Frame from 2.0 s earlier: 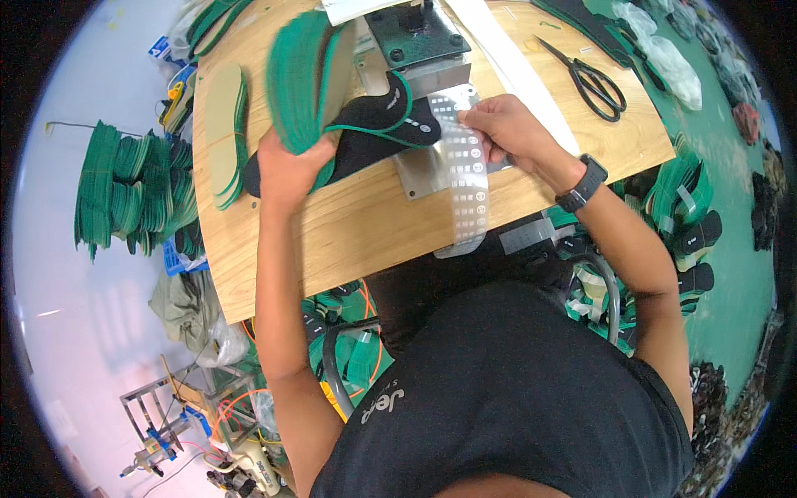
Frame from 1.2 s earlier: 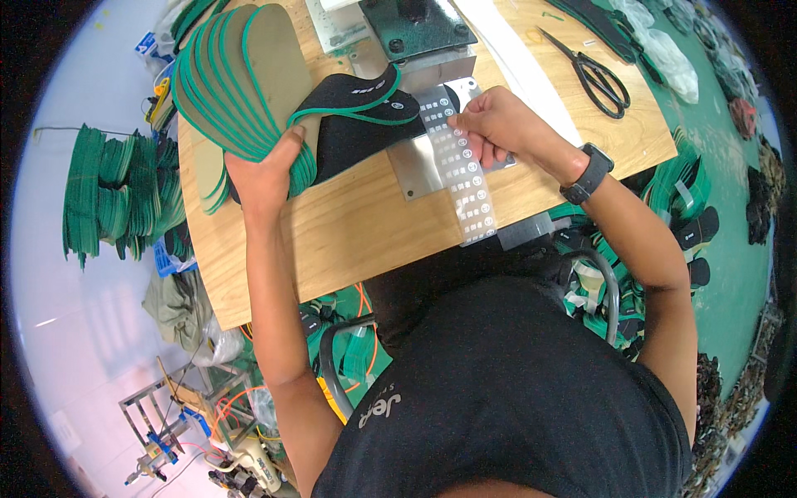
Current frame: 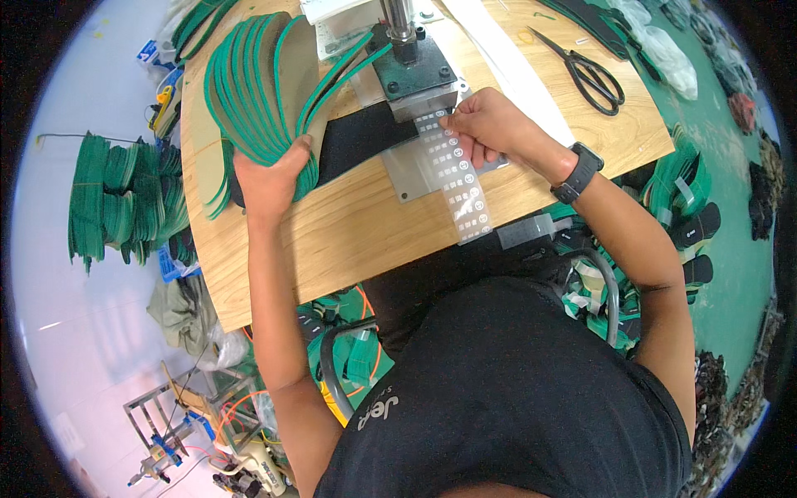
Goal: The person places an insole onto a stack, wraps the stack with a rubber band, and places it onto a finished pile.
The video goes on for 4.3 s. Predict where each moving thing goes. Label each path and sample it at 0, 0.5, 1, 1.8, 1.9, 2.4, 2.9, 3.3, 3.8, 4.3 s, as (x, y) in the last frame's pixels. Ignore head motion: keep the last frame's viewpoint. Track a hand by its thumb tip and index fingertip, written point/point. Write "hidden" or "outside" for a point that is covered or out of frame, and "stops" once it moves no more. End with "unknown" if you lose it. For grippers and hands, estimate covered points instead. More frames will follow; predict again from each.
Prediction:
stack of black and green insoles: (299, 124) (308, 136) (323, 163) (332, 218) (331, 216) (635, 48) (610, 51) (604, 65) stops
stack of green-edged insoles with tan undersides: (207, 156) (207, 156) (207, 156) (207, 156) (207, 156) (207, 156) (207, 156) (218, 156) (289, 309) (374, 280)
clear strip of printed logo transfers: (457, 177) (462, 164) (516, 146) (521, 142) stops
thin orange rubber band: (207, 152) (207, 152) (207, 152) (207, 152) (207, 152) (207, 152) (245, 187) (279, 216) (312, 243) (382, 301)
left hand: (301, 132)/(286, 120) (309, 152)/(294, 139) (312, 179)/(297, 147) (296, 274)/(248, 236) (307, 264)/(236, 221) (182, 185)/(172, 172) (194, 149)/(197, 166) (207, 142)/(204, 138) (249, 249)/(275, 195) (304, 266)/(339, 206)
right hand: (439, 118)/(461, 140) (467, 116)/(468, 128) outside (346, 253)/(328, 208) (341, 265)/(331, 217) (624, 52)/(652, 57) (612, 29)/(608, 27) (576, 50)/(577, 26) (342, 231)/(316, 207) (397, 324)/(418, 292)

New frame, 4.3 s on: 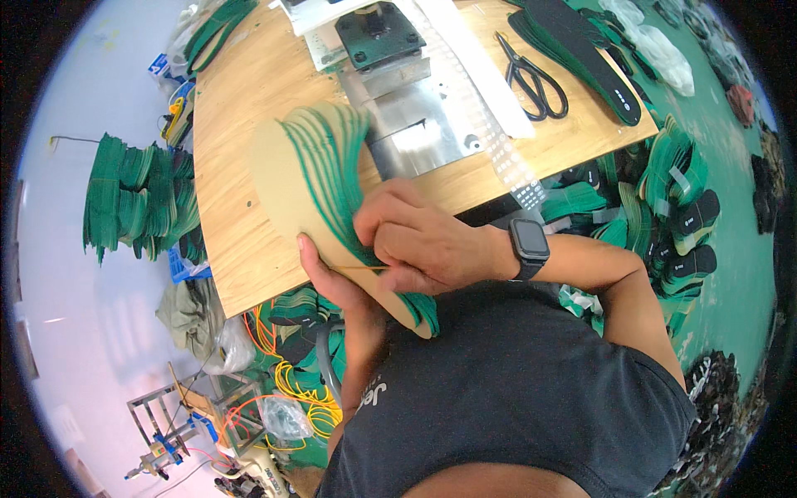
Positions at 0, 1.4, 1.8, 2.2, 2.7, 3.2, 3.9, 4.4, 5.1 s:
stack of green-edged insoles with tan undersides: (334, 212) (298, 227) (273, 243) (324, 212) (398, 207) (341, 181) (337, 180) (354, 183) (352, 188)
left hand: (297, 240)/(330, 191) (306, 256)/(343, 196) (264, 264)/(307, 209) (293, 249)/(345, 196) (330, 220)/(383, 182) (222, 229)/(231, 163) (323, 229)/(274, 170) (318, 237)/(282, 199) (318, 242)/(277, 201)
right hand: (375, 288)/(394, 257) (355, 165)/(348, 162) (415, 251)/(427, 250) (513, 347)/(449, 357) (406, 261)/(355, 200) (380, 190)/(363, 150) (429, 181)/(397, 125) (441, 176)/(417, 119) (444, 183)/(432, 107)

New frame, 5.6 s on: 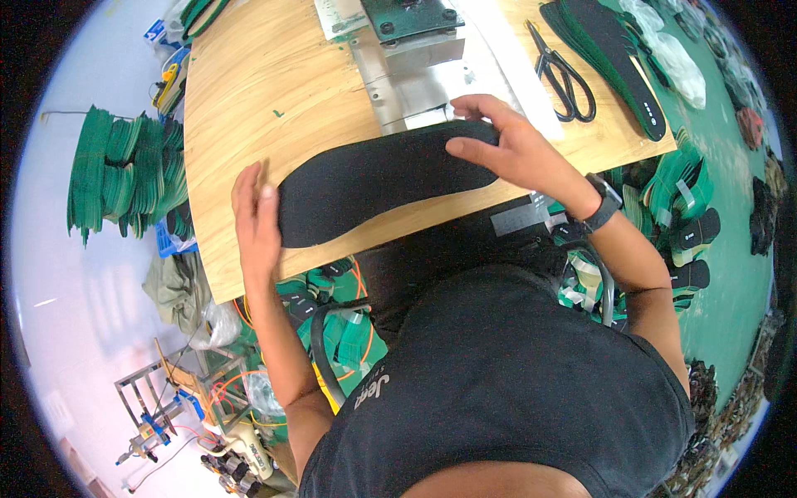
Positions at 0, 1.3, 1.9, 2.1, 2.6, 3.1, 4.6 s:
stack of green-edged insoles with tan undersides: (384, 174) (380, 177) (375, 142) (370, 118) (355, 104) stops
clear strip of printed logo transfers: (538, 202) (538, 202) (538, 202) (538, 202) (538, 202) (538, 202) (540, 177)
left hand: (272, 189)/(259, 167) (305, 240)/(256, 171) (307, 213)/(255, 149) (306, 192)/(255, 130) (300, 164)/(255, 106) (296, 170)/(251, 110) (506, 161)/(508, 168)
right hand: (460, 154)/(459, 104) (486, 182)/(478, 112) (479, 139)/(464, 79) (467, 117)/(458, 60) (452, 91)/(451, 39) (460, 96)/(455, 48) (548, 265)/(544, 232)

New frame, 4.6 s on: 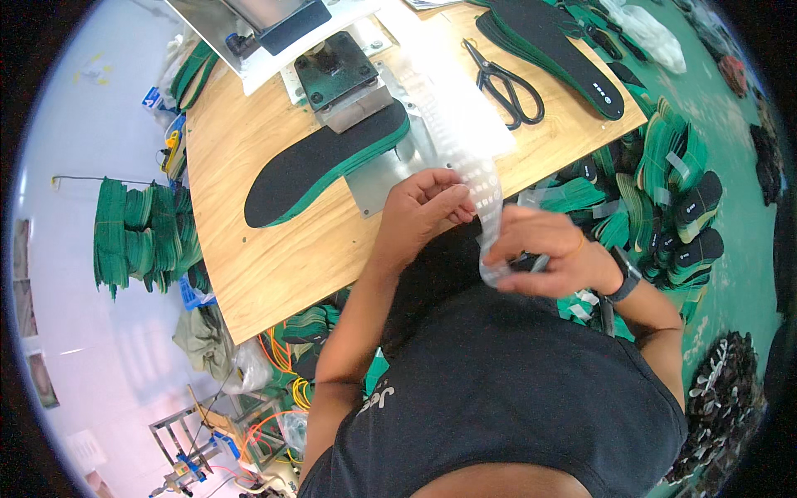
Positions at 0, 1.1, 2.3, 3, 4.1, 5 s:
clear strip of printed logo transfers: (479, 193) (399, 211) (374, 237) (405, 235) (384, 196) (383, 170)
black scissors: (506, 90) (504, 84) (479, 239) (482, 242) (510, 69) (510, 69)
left hand: (454, 184)/(462, 189) (398, 201)/(409, 196) (386, 208)/(388, 207) (414, 216)/(413, 220) (365, 187)/(362, 170) (351, 160)/(323, 122)
right hand: (504, 275)/(491, 244) (512, 91)/(529, 75) (493, 301)/(464, 226) (491, 289)/(472, 238) (408, 208)/(424, 221) (392, 134)/(391, 149)

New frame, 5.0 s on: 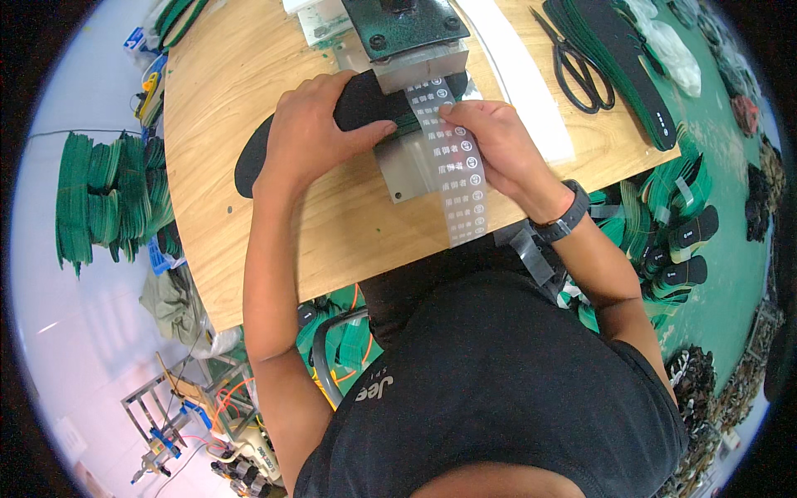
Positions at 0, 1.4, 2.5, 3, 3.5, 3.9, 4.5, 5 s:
stack of green-edged insoles with tan undersides: (354, 115) (348, 117) (351, 114) (349, 115) (334, 115) (343, 119) (343, 108) (328, 117)
clear strip of printed logo transfers: (453, 159) (499, 161) (460, 170) (505, 159) (456, 158) (457, 169) (479, 168) (456, 165)
left hand: (383, 126)/(352, 73) (329, 103)/(325, 109) (368, 115)/(346, 89) (361, 117)/(348, 86) (313, 98)/(317, 87) (330, 106)/(330, 96) (369, 122)/(350, 92) (305, 99)/(309, 91)
right hand: (445, 107)/(440, 125) (509, 91)/(498, 105) (451, 103)/(446, 125) (517, 85)/(502, 95) (451, 102)/(451, 126) (446, 103)/(446, 128) (489, 100)/(481, 119) (450, 105)/(450, 128)

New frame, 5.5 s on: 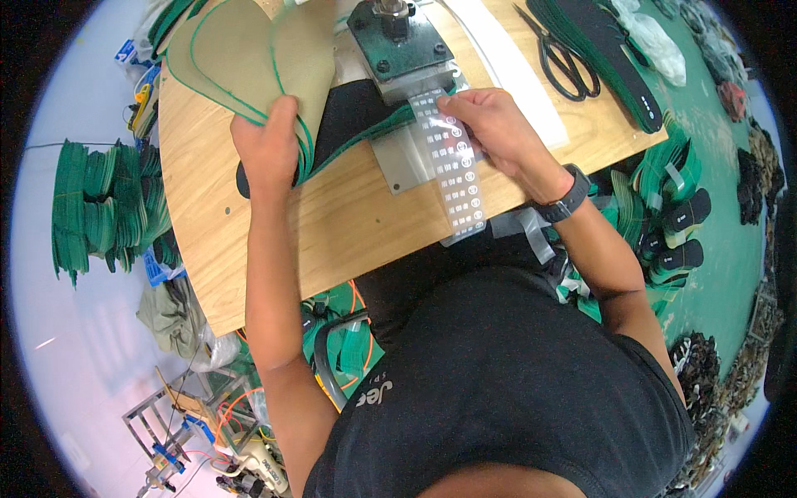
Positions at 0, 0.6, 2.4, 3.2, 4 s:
stack of green-edged insoles with tan undersides: (318, 112) (344, 106) (322, 104) (335, 98) (305, 101)
clear strip of printed logo transfers: (452, 164) (478, 154) (447, 150) (446, 165) (453, 154)
left hand: (287, 97)/(290, 96) (362, 119)/(336, 78) (319, 107)/(309, 88) (346, 123)/(329, 86) (285, 99)/(282, 89)
right hand: (439, 100)/(440, 122) (481, 90)/(471, 105) (446, 96)/(447, 118) (436, 98)/(440, 124) (444, 94)/(445, 116)

